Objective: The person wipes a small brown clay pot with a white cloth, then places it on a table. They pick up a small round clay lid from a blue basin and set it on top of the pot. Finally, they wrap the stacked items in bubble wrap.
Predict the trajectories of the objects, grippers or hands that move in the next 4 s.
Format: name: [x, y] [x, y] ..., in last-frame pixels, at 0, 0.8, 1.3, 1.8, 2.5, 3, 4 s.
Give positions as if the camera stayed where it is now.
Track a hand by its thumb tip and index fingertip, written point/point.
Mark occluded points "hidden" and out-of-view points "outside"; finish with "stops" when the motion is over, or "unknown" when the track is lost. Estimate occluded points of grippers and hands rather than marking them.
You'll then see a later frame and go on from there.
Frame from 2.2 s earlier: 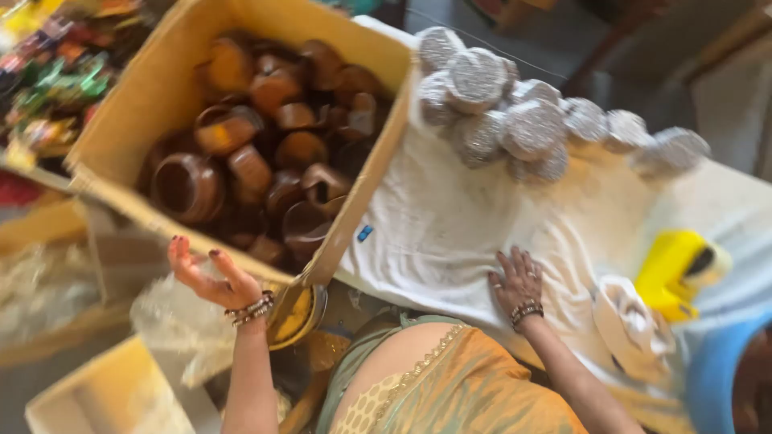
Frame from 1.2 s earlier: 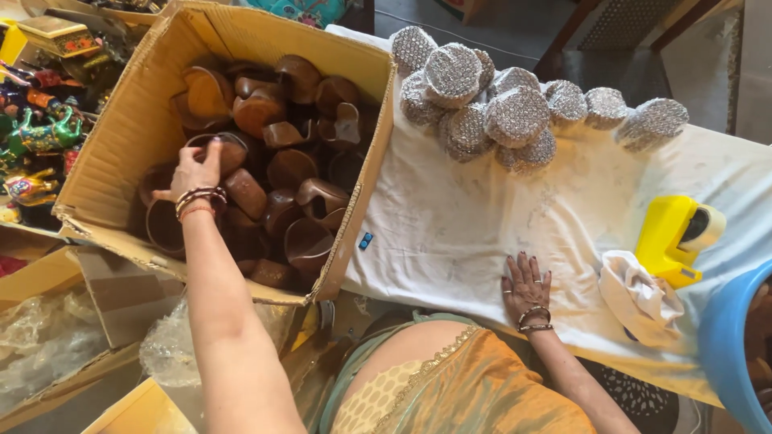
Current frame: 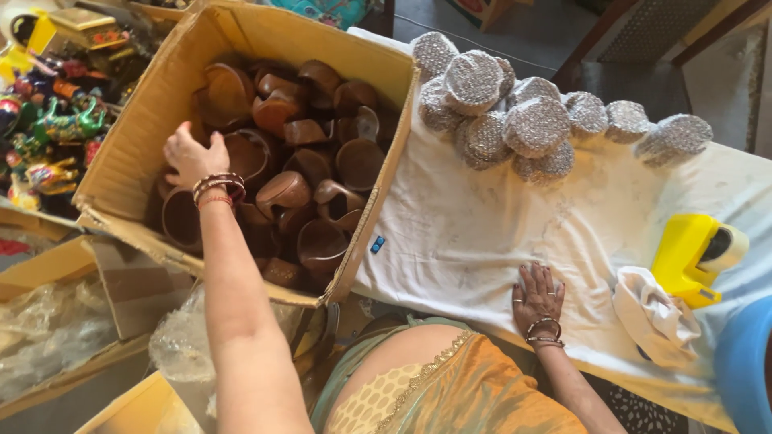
small brown notched pot: [224, 95] [224, 95] [230, 106] [509, 53] [637, 260] [646, 287] [650, 285]
white wiping cloth: [655, 315] [655, 315] [655, 315] [655, 315] [656, 303] [604, 229] [607, 264]
left hand: [213, 135]/[174, 123] [234, 138]/[220, 134] [204, 121]/[200, 127] [338, 19]/[349, 25] [543, 232]/[552, 231] [561, 257]/[566, 266] [574, 292]/[577, 277]
right hand: [515, 288]/[522, 266] [510, 300]/[517, 279] [510, 299]/[517, 278] [511, 287]/[521, 272] [648, 321]/[658, 310] [601, 232]/[583, 224] [590, 255]/[603, 237]

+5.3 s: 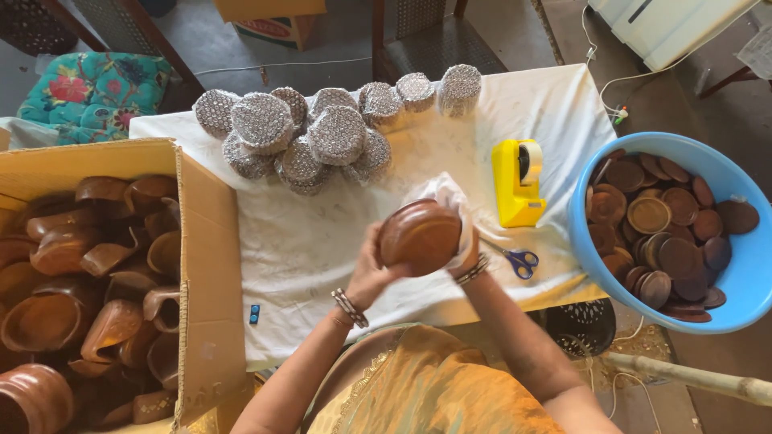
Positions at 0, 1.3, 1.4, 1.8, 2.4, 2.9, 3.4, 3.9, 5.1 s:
small brown notched pot: [420, 237] [378, 244] [383, 247] [382, 250] [389, 248] [382, 248] [370, 238] [416, 262] [418, 249]
white wiping cloth: [451, 207] [386, 231] [383, 238] [394, 283] [396, 292] [401, 294] [428, 230] [442, 237] [443, 219]
left hand: [411, 266]/[397, 225] [336, 236]/[366, 208] [346, 236]/[386, 223] [375, 262]/[376, 208] [371, 255]/[387, 213] [377, 254]/[377, 207] [331, 226]/[376, 214] [382, 245]/[383, 264] [425, 279]/[421, 250]
right hand: [463, 203]/[443, 191] [392, 275]/[392, 251] [378, 291]/[373, 266] [390, 275]/[380, 244] [396, 266]/[389, 256] [389, 270]/[381, 251] [439, 250]/[440, 234] [447, 215]/[443, 237] [440, 207]/[434, 217]

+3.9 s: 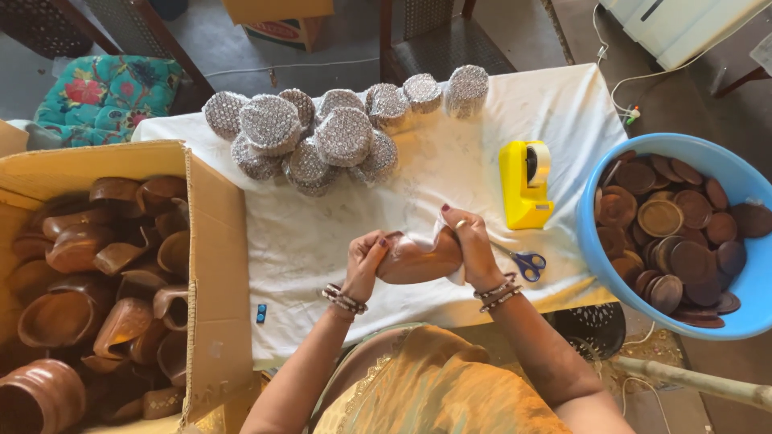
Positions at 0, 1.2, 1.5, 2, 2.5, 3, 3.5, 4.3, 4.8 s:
small brown notched pot: [419, 257] [421, 244] [414, 242] [406, 235] [405, 236] [396, 239] [393, 255] [385, 243] [384, 243]
white wiping cloth: [444, 231] [445, 213] [377, 237] [437, 235] [391, 195] [422, 270] [413, 237] [400, 247] [392, 252]
left hand: [385, 240]/[386, 259] [427, 274]/[424, 245] [416, 269]/[415, 244] [407, 260]/[403, 232] [359, 238]/[385, 220] [363, 218]/[378, 212] [366, 239]/[394, 219] [363, 243]/[384, 203] [365, 231]/[383, 201]
right hand: [450, 211]/[446, 232] [443, 203]/[437, 212] [381, 274]/[374, 261] [450, 213]/[431, 204] [368, 246]/[367, 220] [426, 215]/[403, 213] [415, 234]/[417, 226] [393, 280]/[380, 265] [385, 289]/[376, 265]

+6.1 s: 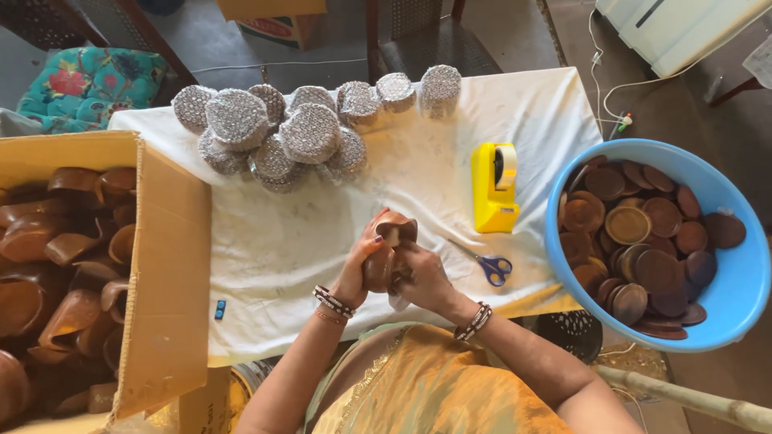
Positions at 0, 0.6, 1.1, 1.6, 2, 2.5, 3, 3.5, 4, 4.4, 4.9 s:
small brown notched pot: [387, 252] [391, 233] [385, 232] [389, 233] [379, 225] [375, 210] [365, 216] [369, 224] [369, 210] [369, 210] [374, 215]
white wiping cloth: [396, 268] [394, 244] [406, 281] [404, 270] [403, 188] [412, 205] [401, 187] [376, 216] [382, 242] [366, 250] [376, 267]
left hand: [376, 238]/[391, 211] [368, 213]/[394, 208] [381, 216]/[394, 196] [380, 210]/[404, 196] [361, 196]/[393, 197] [358, 193]/[382, 173] [339, 188]/[374, 190] [354, 197]/[388, 204] [357, 197]/[385, 179] [355, 192]/[382, 178] [364, 207]/[386, 181]
right hand: [396, 276]/[390, 256] [401, 267]/[391, 255] [395, 259]/[391, 253] [391, 258]/[385, 248] [417, 210]/[414, 177] [400, 204]/[410, 198] [392, 198]/[415, 170] [373, 228]/[363, 210] [380, 210]/[375, 197] [366, 233]/[358, 216] [374, 238]/[372, 224]

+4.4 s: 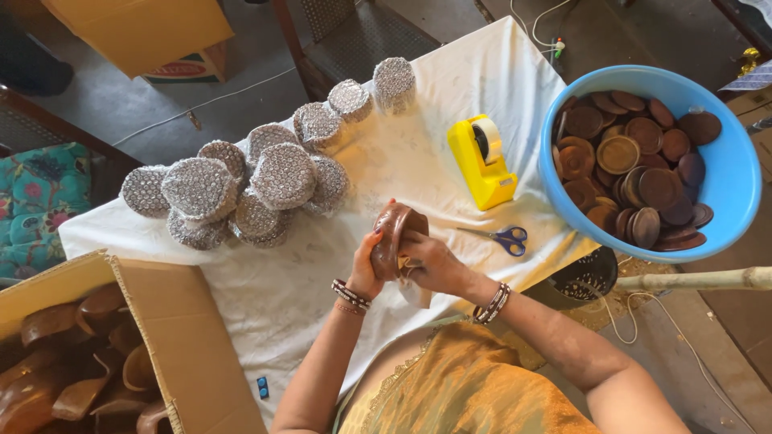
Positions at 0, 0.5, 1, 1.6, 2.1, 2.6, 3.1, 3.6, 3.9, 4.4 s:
small brown notched pot: [397, 241] [404, 245] [402, 235] [390, 238] [396, 237] [400, 245] [401, 247] [401, 246] [399, 241] [363, 228]
white wiping cloth: [414, 285] [423, 292] [408, 276] [398, 227] [424, 278] [419, 223] [409, 218] [408, 217] [421, 216] [417, 252]
left hand: [378, 230]/[394, 203] [394, 242]/[400, 205] [388, 225]/[396, 195] [363, 222]/[394, 209] [378, 228]/[403, 217] [390, 236]/[406, 226] [385, 234]/[405, 222] [372, 233]/[397, 217] [379, 239]/[395, 221] [331, 224]/[358, 210]
right hand: [405, 267]/[392, 253] [408, 265]/[401, 251] [398, 257]/[403, 231] [413, 245]/[402, 218] [403, 262]/[393, 250] [418, 225]/[423, 202] [423, 223]/[414, 200] [422, 221]/[414, 195] [425, 228]/[421, 203] [435, 276]/[420, 262]

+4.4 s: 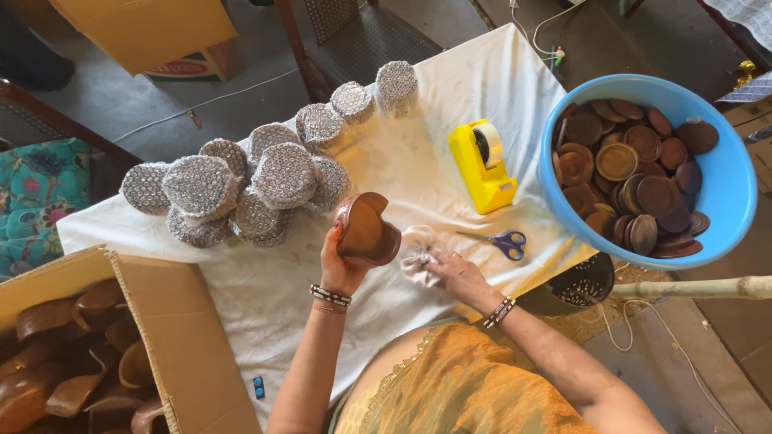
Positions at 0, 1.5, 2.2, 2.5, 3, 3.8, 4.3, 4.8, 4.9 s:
small brown notched pot: [367, 230] [402, 243] [390, 230] [380, 232] [409, 247] [403, 249] [414, 256] [370, 233] [370, 233]
white wiping cloth: [420, 256] [420, 271] [403, 239] [401, 240] [438, 224] [429, 227] [434, 221] [424, 262] [423, 255]
left hand: [335, 226]/[362, 212] [398, 249]/[400, 210] [374, 231]/[384, 205] [355, 228]/[379, 214] [408, 257]/[403, 213] [392, 260]/[395, 207] [395, 250]/[407, 224] [332, 229]/[369, 211] [332, 228]/[367, 212]
right hand: [436, 280]/[422, 266] [415, 259]/[403, 264] [411, 267]/[409, 245] [439, 252]/[416, 229] [427, 234]/[422, 219] [421, 233]/[415, 228] [426, 229]/[435, 205] [443, 282]/[420, 276] [454, 271]/[429, 263]

